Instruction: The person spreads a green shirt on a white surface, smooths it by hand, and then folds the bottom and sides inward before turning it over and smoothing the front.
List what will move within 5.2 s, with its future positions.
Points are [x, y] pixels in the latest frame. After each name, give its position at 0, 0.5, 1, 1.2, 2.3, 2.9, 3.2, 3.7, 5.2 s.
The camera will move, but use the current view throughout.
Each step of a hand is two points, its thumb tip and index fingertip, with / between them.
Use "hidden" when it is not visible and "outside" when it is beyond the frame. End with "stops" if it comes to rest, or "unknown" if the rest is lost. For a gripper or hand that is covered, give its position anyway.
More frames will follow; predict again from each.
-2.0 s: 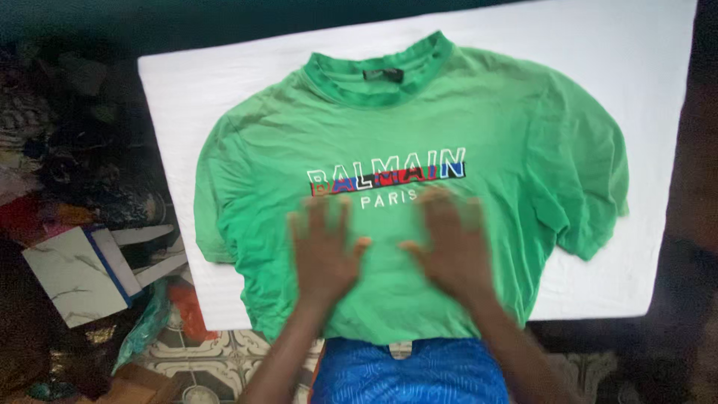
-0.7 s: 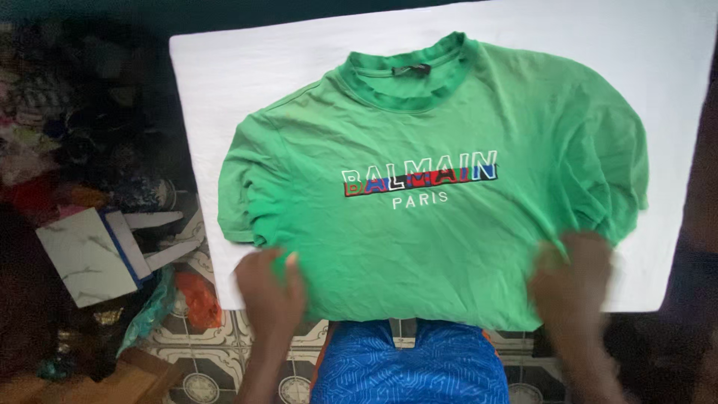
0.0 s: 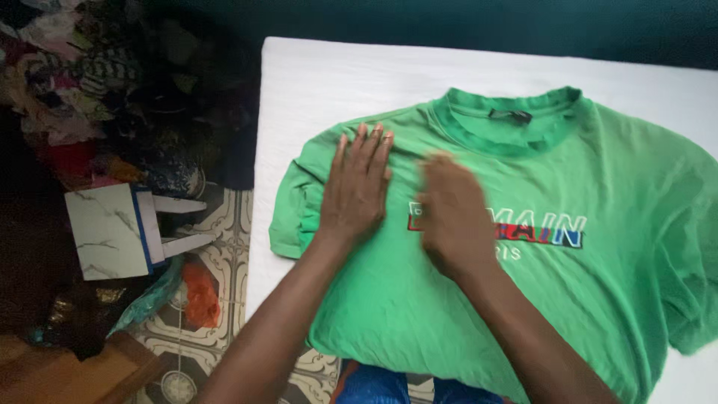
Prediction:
green Balmain T-shirt: [494, 247] [494, 247] [494, 247] [494, 247] [494, 247] [494, 247] [494, 247] [483, 225] [466, 224]
left hand: [387, 168]/[382, 129] [379, 164]/[347, 112] [382, 143]/[385, 99] [424, 153]/[408, 102] [537, 130]/[527, 105] [552, 131]/[586, 100] [563, 126]/[579, 78] [420, 81]/[409, 74] [358, 264]/[341, 225]
right hand: [430, 192]/[451, 155] [395, 115]/[398, 75] [403, 119]/[416, 71] [427, 174]/[436, 124] [620, 133]/[649, 91] [580, 148]/[596, 100] [604, 134]/[631, 86] [613, 90]/[622, 89] [570, 285]/[613, 243]

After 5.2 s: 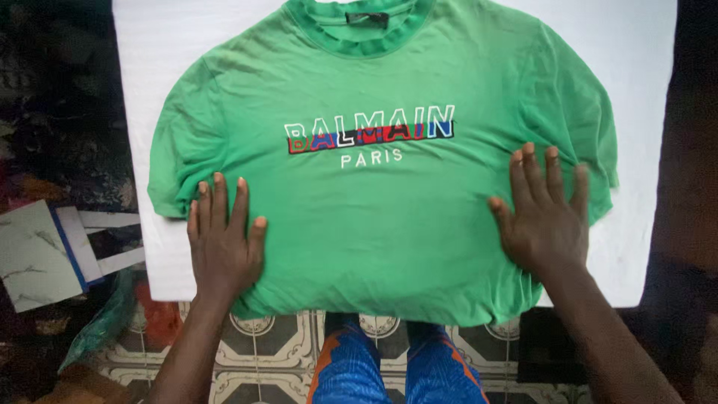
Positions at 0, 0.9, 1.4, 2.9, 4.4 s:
left hand: [271, 217]/[245, 177] [404, 205]/[399, 174] [473, 222]/[452, 148] [488, 216]/[457, 147] [469, 190]/[442, 134]
right hand: [484, 200]/[515, 148] [479, 191]/[471, 154] [585, 112]/[624, 95] [424, 121]/[415, 70] [453, 109]/[483, 47]

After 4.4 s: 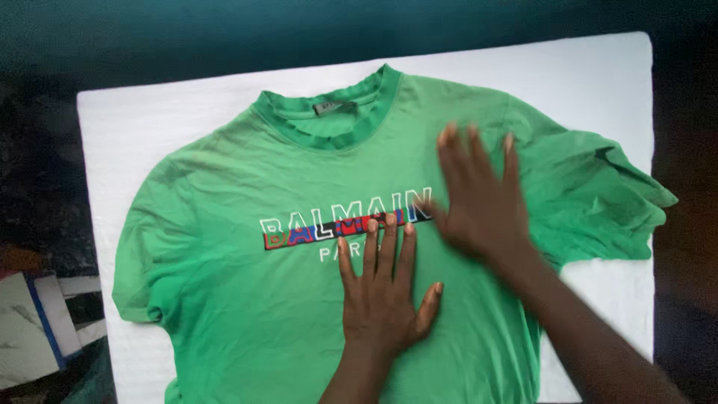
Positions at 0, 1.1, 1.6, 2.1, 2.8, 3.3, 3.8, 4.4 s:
green Balmain T-shirt: [352, 247] [359, 233] [346, 240] [352, 233] [348, 230] [352, 206] stops
left hand: [437, 282]/[405, 224] [416, 285]/[400, 237] [204, 367]/[178, 357] outside/[194, 403] [183, 392]/[185, 382] [199, 395]/[172, 382] [274, 228]/[247, 176] [228, 132]/[207, 85]
right hand: [416, 194]/[443, 130] [507, 369]/[526, 374] [493, 396]/[501, 380] [510, 402]/[514, 384] [505, 397]/[514, 388] outside/[538, 393] [304, 202]/[324, 145] [313, 203]/[333, 148]

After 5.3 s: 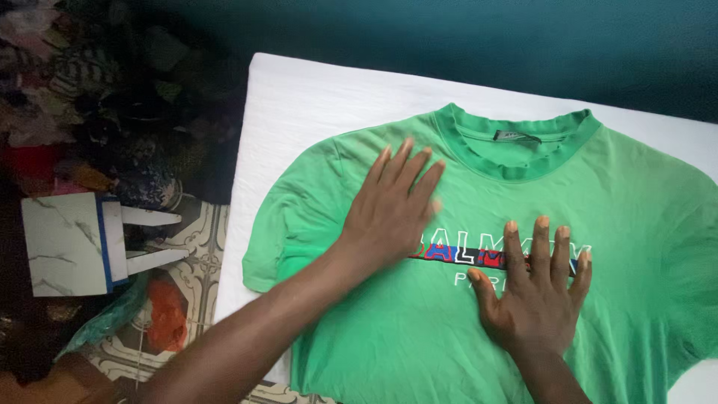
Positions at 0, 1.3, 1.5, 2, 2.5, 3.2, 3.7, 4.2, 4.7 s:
green Balmain T-shirt: [489, 278] [489, 278] [489, 278] [489, 278] [489, 278] [489, 278] [489, 278] [489, 278] [468, 280]
left hand: [435, 189]/[438, 149] [368, 187]/[360, 139] [367, 186]/[362, 140] [366, 189]/[361, 144] [362, 191]/[359, 144] [353, 192]/[368, 154] [364, 322]/[337, 271] [460, 375]/[463, 332] outside
right hand: [472, 273]/[512, 224] [408, 185]/[419, 118] [404, 170]/[418, 109] [375, 156]/[388, 98] [603, 231]/[667, 186] [614, 278]/[678, 244] [564, 353]/[623, 310] [471, 378]/[486, 336] outside

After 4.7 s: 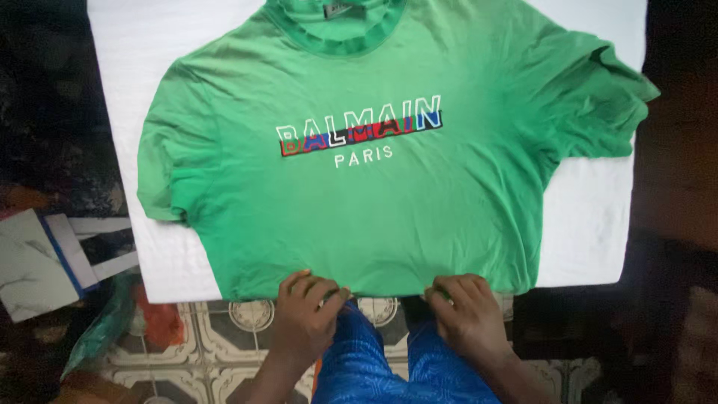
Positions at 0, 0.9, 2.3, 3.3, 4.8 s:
left hand: [333, 304]/[343, 288] [410, 168]/[374, 119] [398, 160]/[379, 113] [390, 169]/[368, 124] [354, 222]/[362, 197]
right hand: [436, 303]/[430, 290] [494, 190]/[552, 151] [420, 84]/[439, 28] [398, 208]/[427, 161] [402, 210]/[442, 165]

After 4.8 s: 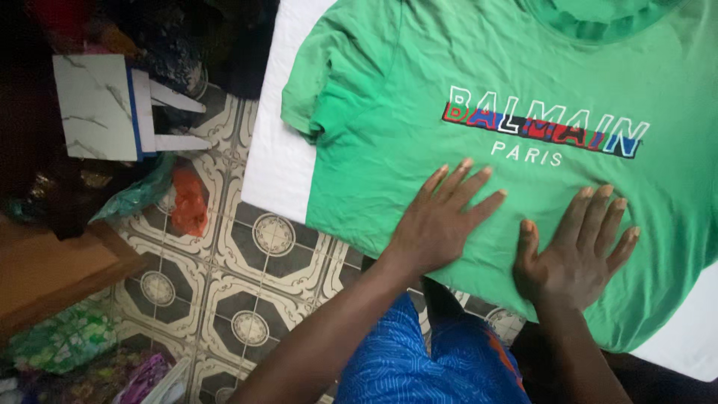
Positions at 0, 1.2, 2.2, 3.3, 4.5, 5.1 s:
left hand: [465, 212]/[486, 190] [483, 214]/[467, 144] [514, 123]/[526, 73] [464, 51]/[475, 15] outside [453, 128]/[483, 77]
right hand: [525, 220]/[592, 189] [620, 238]/[704, 236] [517, 133]/[561, 80] [528, 83]/[605, 33] [530, 87]/[599, 44] [527, 80]/[604, 32]

